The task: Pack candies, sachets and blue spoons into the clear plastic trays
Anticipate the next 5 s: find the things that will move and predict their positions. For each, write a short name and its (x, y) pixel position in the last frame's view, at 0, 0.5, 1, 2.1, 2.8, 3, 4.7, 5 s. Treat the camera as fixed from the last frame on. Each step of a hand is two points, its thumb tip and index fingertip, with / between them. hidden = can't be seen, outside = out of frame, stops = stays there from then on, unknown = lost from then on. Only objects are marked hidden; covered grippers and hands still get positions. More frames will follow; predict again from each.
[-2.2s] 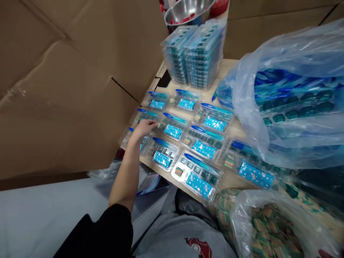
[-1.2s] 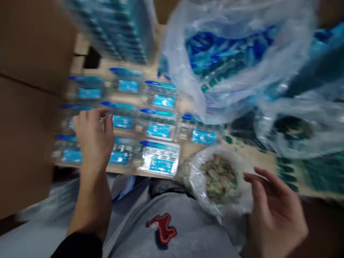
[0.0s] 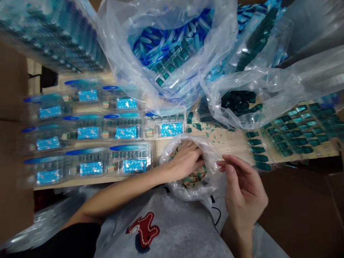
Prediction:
stack of tan and green sachets: hidden (195, 172) (195, 170) (199, 173) (194, 176) (193, 176) outside (22, 175)
left hand: (203, 161)/(204, 158) (187, 170)/(188, 172) (186, 170)/(188, 163) (193, 175)/(191, 175) (192, 180)/(191, 176) (191, 179)/(190, 176) (0, 170)/outside (23, 170)/(21, 176)
right hand: (225, 166)/(228, 157) (199, 181)/(204, 162) (200, 173)/(203, 165) (199, 180)/(208, 179) (199, 182)/(202, 179) (199, 182)/(202, 179) unknown

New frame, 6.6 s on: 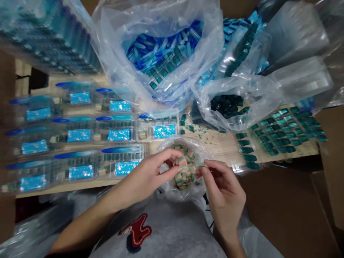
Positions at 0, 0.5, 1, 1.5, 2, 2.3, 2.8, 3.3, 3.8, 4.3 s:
stack of tan and green sachets: (182, 163) (184, 165) (185, 166) (189, 171) (188, 172) (187, 170) (192, 168) (192, 171) (189, 172) (190, 177)
left hand: (180, 165)/(184, 161) (177, 169)/(187, 159) (179, 166)/(185, 158) (181, 167)/(185, 168) (180, 165)/(179, 168) (183, 166)/(181, 169) (184, 166)/(186, 161) (187, 169)/(189, 168) (186, 169)/(194, 164) (184, 175)/(187, 173)
right hand: (203, 169)/(204, 163) (194, 169)/(193, 159) (186, 177)/(190, 165) (186, 175)/(190, 167) (197, 168)/(200, 168) (196, 176)/(201, 169) (198, 168)/(202, 169) (194, 176)/(196, 171) (191, 178)/(189, 173) (194, 170)/(193, 169)

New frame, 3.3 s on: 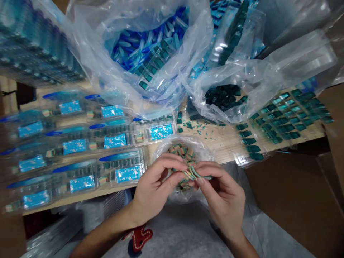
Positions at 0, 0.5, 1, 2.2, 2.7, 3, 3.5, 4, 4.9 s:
stack of tan and green sachets: (192, 173) (190, 174) (191, 179) (188, 181) (194, 171) (196, 172) (194, 173) (192, 171) (119, 148)
left hand: (186, 172)/(188, 171) (186, 171)/(193, 165) (184, 178)/(187, 175) (177, 182)/(185, 180) (177, 176)/(186, 170) (180, 173)/(189, 169) (182, 171)/(184, 166) (178, 170)/(186, 167) (72, 161)/(103, 151)
right hand: (195, 177)/(195, 173) (192, 180)/(188, 176) (195, 171)/(193, 171) (195, 179)/(185, 180) (190, 183)/(179, 171) (191, 187)/(186, 178) (187, 187)/(186, 177) (182, 184)/(184, 167) unknown

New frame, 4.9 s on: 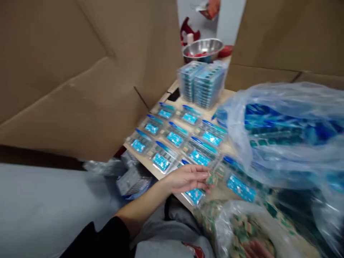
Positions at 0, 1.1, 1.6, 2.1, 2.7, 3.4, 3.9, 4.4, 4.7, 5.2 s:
stack of tan and green sachets: (212, 178) (134, 121) (138, 121) (162, 137) hidden hidden hidden hidden hidden hidden
stack of tan and green sachets: hidden hidden hidden hidden hidden hidden (256, 247) outside (256, 241) outside
left hand: (209, 176)/(209, 175) (141, 121)/(138, 122) (141, 122)/(140, 121) unknown

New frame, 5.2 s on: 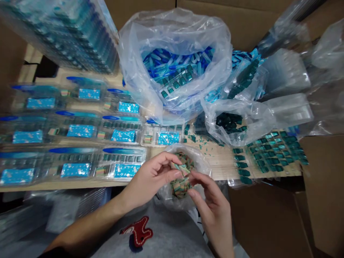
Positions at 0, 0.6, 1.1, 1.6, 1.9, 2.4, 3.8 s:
stack of tan and green sachets: (184, 171) (187, 172) (190, 176) (190, 176) (191, 177) (190, 178) (196, 182)
left hand: (180, 171)/(180, 166) (185, 175)/(185, 170) (183, 172)/(187, 171) (185, 176)/(188, 173) (183, 174)/(189, 176) (179, 171)/(185, 169) (191, 183)/(195, 178)
right hand: (191, 188)/(190, 177) (192, 182)/(188, 182) (196, 186)/(198, 177) (195, 186)/(191, 179) (196, 186)/(192, 177) (198, 188)/(194, 179) (199, 191)/(205, 183)

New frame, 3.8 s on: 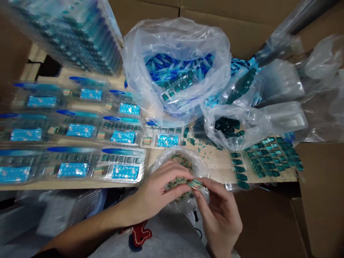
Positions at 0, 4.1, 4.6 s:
stack of tan and green sachets: (195, 184) (184, 173) (184, 176)
left hand: (189, 185)/(194, 180) (175, 173)/(174, 174) (179, 174)/(182, 169)
right hand: (197, 193)/(203, 185) (186, 180)/(188, 171) (188, 183)/(186, 175)

